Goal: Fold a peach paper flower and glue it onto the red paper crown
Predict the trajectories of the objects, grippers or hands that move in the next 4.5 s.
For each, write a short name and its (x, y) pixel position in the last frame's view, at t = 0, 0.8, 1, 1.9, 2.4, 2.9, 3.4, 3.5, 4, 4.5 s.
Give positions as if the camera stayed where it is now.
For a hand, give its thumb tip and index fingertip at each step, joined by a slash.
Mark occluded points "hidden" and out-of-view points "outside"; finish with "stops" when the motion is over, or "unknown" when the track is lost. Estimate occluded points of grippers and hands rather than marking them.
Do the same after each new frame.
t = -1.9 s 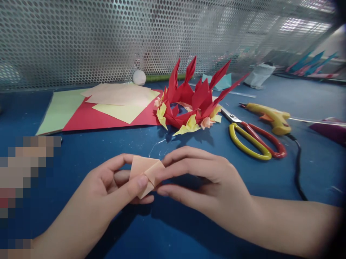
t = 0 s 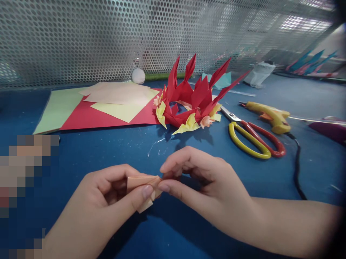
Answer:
folded peach origami paper: (144, 189) (152, 183) (156, 174) (160, 181) (165, 192) (166, 193) (166, 188) (166, 188) (164, 191) (155, 174)
left hand: (159, 187)/(155, 195) (159, 179)/(144, 158) (148, 177)/(132, 164) (150, 190)/(155, 182) (156, 188)/(155, 187) (153, 180)/(150, 183) (149, 190)/(152, 195) (150, 189)/(154, 194) (152, 190)/(158, 181) (157, 182)/(150, 181)
right hand: (157, 181)/(163, 177) (152, 187)/(164, 194) (150, 182)/(166, 184) (156, 190)/(156, 192) (154, 183)/(161, 188) (155, 186)/(162, 187) (157, 190)/(167, 191) (156, 191)/(166, 192) (158, 185)/(165, 179) (155, 195)/(161, 154)

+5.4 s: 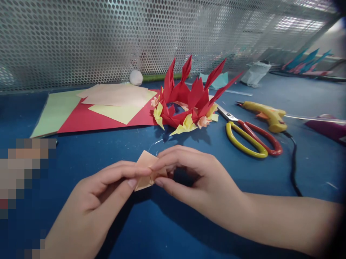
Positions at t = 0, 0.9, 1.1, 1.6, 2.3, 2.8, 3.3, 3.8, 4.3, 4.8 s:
folded peach origami paper: (150, 171) (152, 186) (151, 187) (155, 179) (146, 191) (141, 185) (140, 178) (140, 177) (140, 184) (146, 182)
left hand: (155, 165)/(153, 165) (155, 186)/(151, 171) (155, 185)/(153, 171) (149, 192)/(152, 191) (148, 187)/(141, 204) (148, 178)/(137, 166) (147, 169)/(137, 161) (150, 178)/(141, 162) (144, 189)/(144, 172) (155, 181)/(151, 176)
right hand: (158, 178)/(149, 175) (150, 194)/(163, 194) (155, 189)/(164, 185) (153, 192)/(167, 176) (152, 185)/(151, 194) (156, 191)/(160, 195) (158, 182)/(153, 195) (159, 184)/(151, 198) (153, 192)/(162, 183) (159, 186)/(165, 166)

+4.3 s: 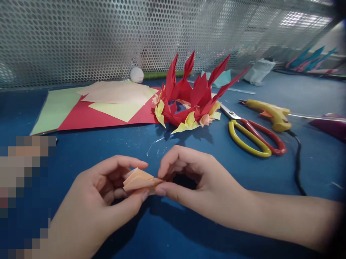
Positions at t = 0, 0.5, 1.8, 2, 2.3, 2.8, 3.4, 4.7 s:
folded peach origami paper: (141, 182) (147, 181) (155, 184) (156, 186) (162, 182) (162, 178) (156, 173) (165, 189)
left hand: (145, 187)/(145, 170) (156, 180)/(153, 174) (148, 180)/(155, 180) (148, 181)/(152, 184) (149, 189)/(156, 200) (143, 190)/(155, 208) (162, 189)/(156, 172) (148, 180)/(147, 182)
right hand: (154, 191)/(163, 181) (160, 185)/(166, 164) (157, 179)/(162, 155) (159, 180)/(169, 161) (164, 171)/(173, 173) (156, 192)/(151, 194) (159, 191)/(149, 192) (151, 199)/(158, 203)

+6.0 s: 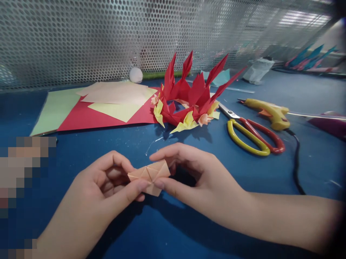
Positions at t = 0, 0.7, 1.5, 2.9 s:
folded peach origami paper: (150, 176) (146, 187) (150, 191) (148, 183)
left hand: (150, 175)/(134, 182) (150, 186)/(153, 176) (156, 166)/(151, 154) (146, 178)/(132, 188)
right hand: (153, 181)/(150, 163) (161, 187)/(156, 201) (157, 187)/(151, 195) (154, 199)/(157, 180)

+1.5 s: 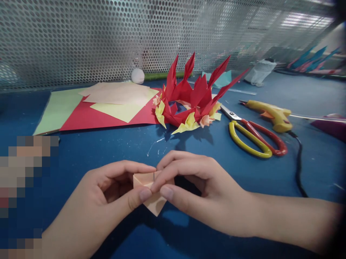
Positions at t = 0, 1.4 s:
folded peach origami paper: (152, 191) (151, 184)
left hand: (158, 166)/(153, 155) (148, 179)/(134, 189)
right hand: (159, 188)/(153, 195) (157, 199)/(160, 181)

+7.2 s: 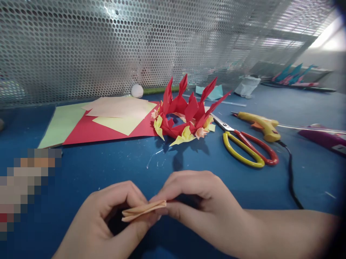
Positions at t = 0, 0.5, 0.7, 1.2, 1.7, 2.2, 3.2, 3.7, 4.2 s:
folded peach origami paper: (144, 211) (147, 202) (148, 203) (150, 203) (152, 202) (152, 213) (152, 225) (149, 213) (145, 200)
right hand: (154, 207)/(149, 214) (156, 192)/(156, 190) (162, 190)/(155, 191) (164, 192)/(156, 192) (167, 196)/(161, 198) (174, 233)/(157, 225) (156, 229)/(167, 221) (156, 218)/(168, 224) (152, 226)/(147, 226)

